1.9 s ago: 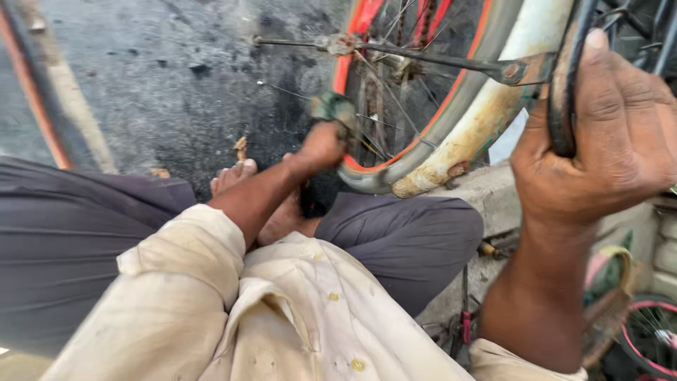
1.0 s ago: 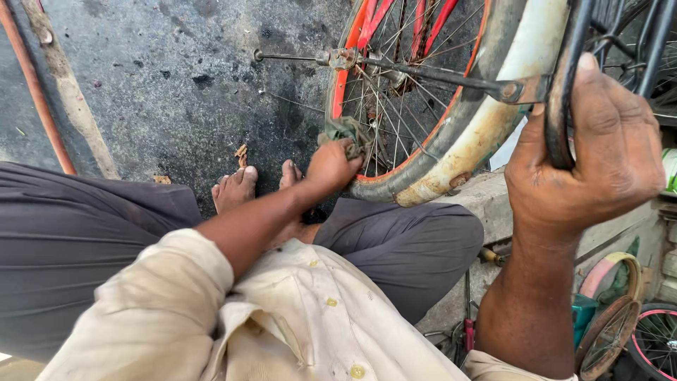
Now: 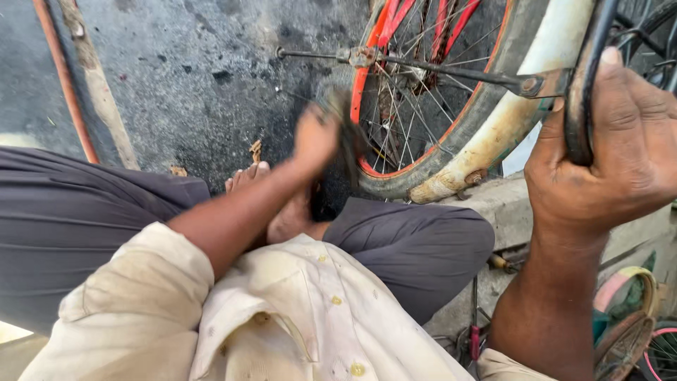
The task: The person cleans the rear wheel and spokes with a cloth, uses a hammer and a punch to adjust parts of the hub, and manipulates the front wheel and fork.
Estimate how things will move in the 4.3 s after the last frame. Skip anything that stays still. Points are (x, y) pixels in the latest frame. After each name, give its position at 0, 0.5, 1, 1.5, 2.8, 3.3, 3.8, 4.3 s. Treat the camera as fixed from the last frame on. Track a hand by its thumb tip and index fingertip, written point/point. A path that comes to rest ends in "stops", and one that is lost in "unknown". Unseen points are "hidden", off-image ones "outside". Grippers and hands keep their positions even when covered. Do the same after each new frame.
dirty green cloth: (345, 132) (327, 41) (360, 114) (366, 99) (364, 102) (351, 118) (375, 152) (358, 129)
red bicycle with black rack: (497, 79) (500, 69) (508, 80) (509, 76) (508, 72) (526, 44) (522, 57) (523, 54)
left hand: (340, 113)/(336, 109) (359, 37)/(352, 35) (347, 144)/(359, 133) (365, 107)/(362, 101) (360, 121)/(365, 106) (354, 126)/(359, 119) (367, 146)/(368, 143) (375, 143)/(373, 133)
right hand: (580, 108)/(603, 71) (580, 98)/(605, 57) (578, 106)/(604, 63) (574, 109)/(604, 72) (579, 104)/(610, 58) (581, 88)/(615, 54) (597, 100)/(624, 58) (598, 98)/(622, 59)

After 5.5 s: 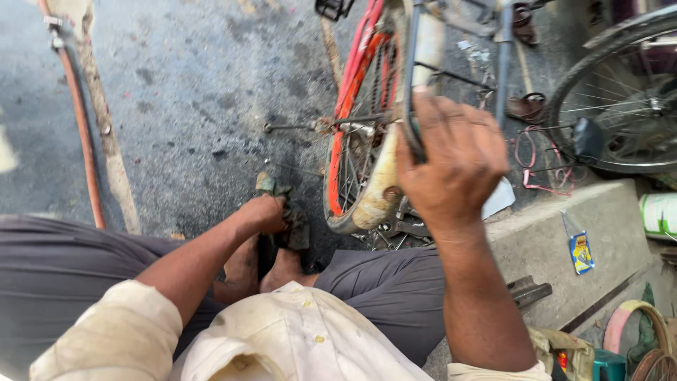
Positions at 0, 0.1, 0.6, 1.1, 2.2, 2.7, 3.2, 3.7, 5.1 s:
dirty green cloth: (286, 215) (289, 215) (303, 249) (471, 341) (484, 268) (534, 314) stops
red bicycle with black rack: (407, 95) (409, 97) (464, 95) (464, 95) (464, 95) (464, 95) (464, 89) (444, 108) (429, 114)
left hand: (283, 223)/(277, 209) (279, 219)/(275, 208) (289, 244)/(293, 219) (403, 300)/(413, 256) outside (380, 219)/(388, 184) (425, 188)/(405, 123) (397, 184)/(395, 131) (360, 187)/(371, 173)
right hand: (400, 124)/(422, 90) (397, 131)/(423, 95) (381, 188)/(419, 143) (420, 271)/(428, 249) (474, 261)/(482, 250) (498, 230)/(523, 219) (553, 71)/(537, 7) (537, 81)/(519, 38) (370, 217)/(427, 189)

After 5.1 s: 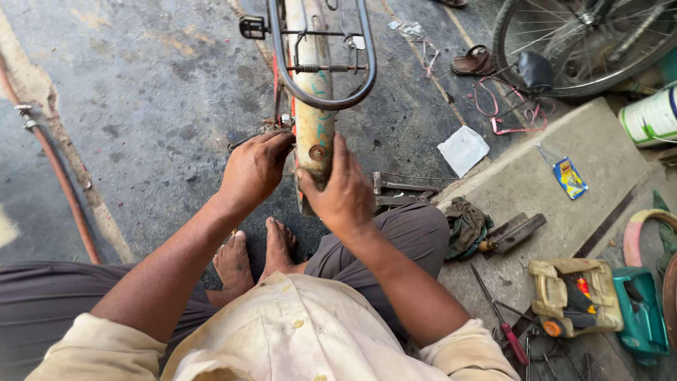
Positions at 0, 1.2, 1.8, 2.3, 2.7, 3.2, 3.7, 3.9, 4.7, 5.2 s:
red bicycle with black rack: (313, 69) (296, 14) (304, 16) (315, 22) (329, 39) (315, 74) (312, 73) (313, 71) (313, 94) (313, 91)
left hand: (287, 152)/(294, 138) (329, 116)/(321, 80) (328, 113)/(323, 82) (330, 114)/(325, 81) (322, 110)/(315, 72) (302, 128)/(295, 120) (303, 124)/(297, 125) (277, 113)/(279, 109) (281, 160)/(289, 111) (285, 153)/(290, 107)
right hand: (303, 176)/(342, 136) outside (413, 255)/(418, 224) (418, 257)/(408, 242) (416, 149)/(421, 145) (318, 144)/(337, 109) (312, 145)/(333, 112) (365, 119)/(356, 111) (351, 142)/(344, 100) (348, 143)/(340, 96)

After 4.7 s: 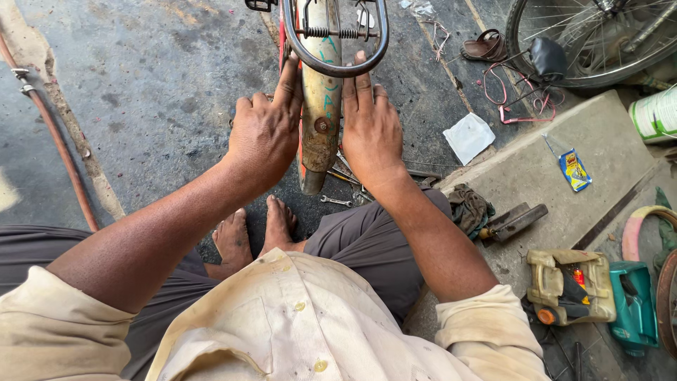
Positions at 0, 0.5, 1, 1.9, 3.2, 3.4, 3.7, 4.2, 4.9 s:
red bicycle with black rack: (320, 58) (321, 56) (323, 43) (319, 24) outside outside outside outside (299, 20)
left hand: (284, 128)/(296, 75) (289, 121)/(296, 71) (332, 108)/(291, 77) (341, 78)/(325, 77) (336, 92)/(335, 79) (341, 93)/(341, 83) (341, 87)/(343, 80) (342, 93)/(345, 89) (314, 83)/(310, 86)
right hand: (358, 114)/(354, 67) (355, 115)/(349, 63) outside outside (300, 78)/(263, 43) (292, 74)/(263, 42) (277, 56)/(253, 39) (262, 35)/(239, 31) outside

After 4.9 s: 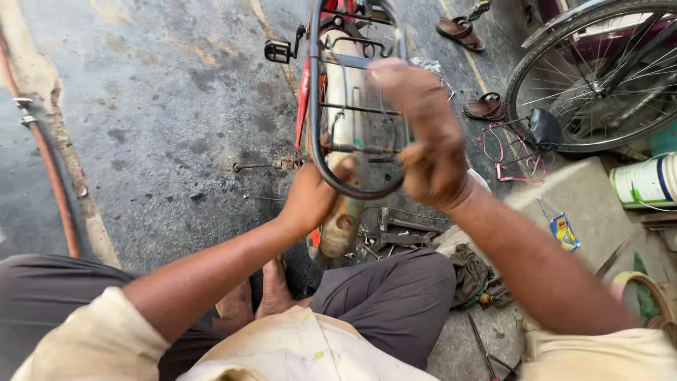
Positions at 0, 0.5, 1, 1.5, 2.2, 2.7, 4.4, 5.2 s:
red bicycle with black rack: (341, 111) (349, 138) (347, 140) (349, 135) (381, 98) (387, 74) outside outside
left hand: (347, 169)/(338, 163) (300, 231)/(305, 195) (312, 213)/(320, 169) (314, 212)/(320, 169) (300, 192)/(300, 183) (285, 181)/(283, 174) outside outside
right hand: (416, 149)/(388, 89) (387, 218)/(389, 200) (369, 200)/(378, 166) (370, 203)/(376, 166) (380, 245)/(389, 222) (322, 185)/(354, 193) (434, 244)/(441, 232) outside

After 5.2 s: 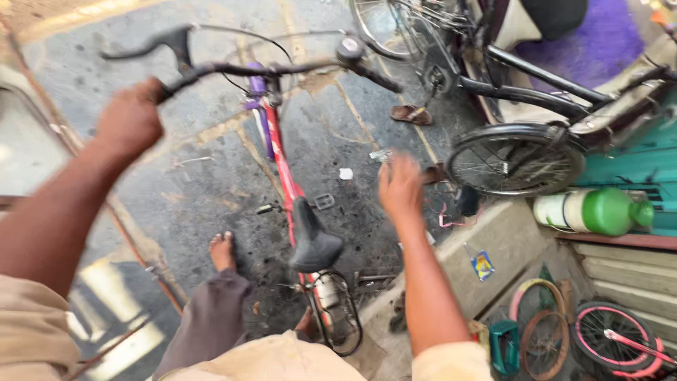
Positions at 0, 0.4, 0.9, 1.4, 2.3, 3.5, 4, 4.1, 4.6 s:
red bicycle with black rack: (296, 201) (277, 154) (279, 124) (280, 121) (263, 82) (324, 54) (284, 71) (287, 77) (272, 96)
left hand: (146, 108)/(156, 99) (138, 98)/(139, 90) (153, 74)/(140, 67) (155, 64)/(143, 59) (188, 76)/(185, 76) outside outside (353, 9)/(368, 14) (353, 87)/(351, 87)
right hand: (385, 167)/(395, 152) (352, 74)/(364, 64) (350, 53)/(360, 47) (355, 57)/(363, 52) (301, 73)/(306, 82) (243, 76)/(223, 98) (216, 119)/(200, 133) (225, 122)/(203, 132) (185, 161)/(166, 162)

